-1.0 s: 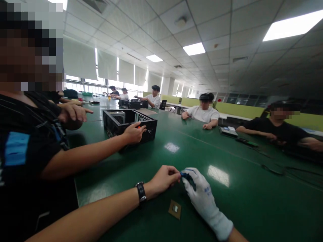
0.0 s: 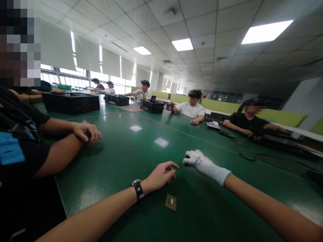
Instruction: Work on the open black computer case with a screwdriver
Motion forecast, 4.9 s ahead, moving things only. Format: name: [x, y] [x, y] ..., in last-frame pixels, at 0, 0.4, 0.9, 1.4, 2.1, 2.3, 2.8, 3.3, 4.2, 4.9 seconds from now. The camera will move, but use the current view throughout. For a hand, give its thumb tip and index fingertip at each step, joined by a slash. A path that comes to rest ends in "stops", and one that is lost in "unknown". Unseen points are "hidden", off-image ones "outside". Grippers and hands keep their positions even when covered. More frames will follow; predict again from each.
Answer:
left hand: [176, 171]/[179, 169] [174, 168]/[177, 168] [185, 225]/[189, 205] [183, 211]/[190, 204] [187, 214]/[192, 207] [188, 216]/[193, 206] [177, 174]/[179, 169] [178, 173]/[178, 167] [180, 177]/[179, 172] [179, 172]/[178, 169]
right hand: [189, 162]/[184, 164] [239, 172]/[236, 173] [244, 177]/[241, 177] [237, 176]/[237, 177] [196, 158]/[198, 156] [197, 158]/[199, 158] [184, 167]/[181, 166] [180, 173]/[177, 169] [178, 175]/[175, 164] [178, 175]/[178, 167]

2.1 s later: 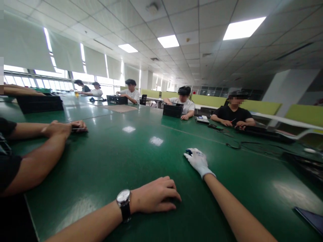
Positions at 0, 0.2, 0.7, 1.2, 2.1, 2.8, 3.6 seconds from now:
left hand: [176, 211]/[181, 203] [177, 213]/[182, 201] [165, 172]/[168, 166] [166, 170]/[166, 165] [168, 174]/[167, 170] [166, 170]/[166, 166] [167, 167]/[162, 166]
right hand: [186, 153]/[188, 151] [187, 153]/[189, 152] [174, 163]/[170, 163] [169, 170]/[166, 166] [167, 173]/[163, 162] [167, 173]/[166, 165] [168, 172]/[166, 168]

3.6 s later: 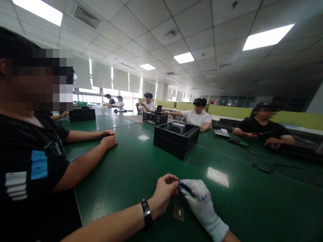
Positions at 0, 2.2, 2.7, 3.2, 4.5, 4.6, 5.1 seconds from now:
left hand: [183, 181]/[178, 180] [189, 216]/[196, 215] [189, 223]/[197, 216] [188, 222]/[194, 215] outside/[209, 238] [207, 240]/[208, 238] [201, 241]/outside

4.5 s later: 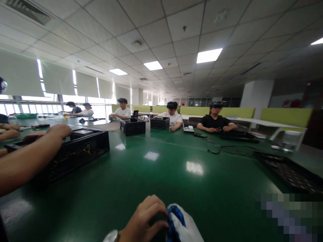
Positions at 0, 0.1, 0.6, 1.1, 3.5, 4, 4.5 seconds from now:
open black computer case with teal fan: [160, 123] [160, 123] [160, 123] [160, 123] [162, 134] [164, 167] outside
left hand: [169, 224]/[168, 218] [166, 220]/[167, 219] [162, 224]/[165, 227] [152, 206]/[159, 202] [168, 135]/[165, 134] [166, 170]/[157, 175] outside

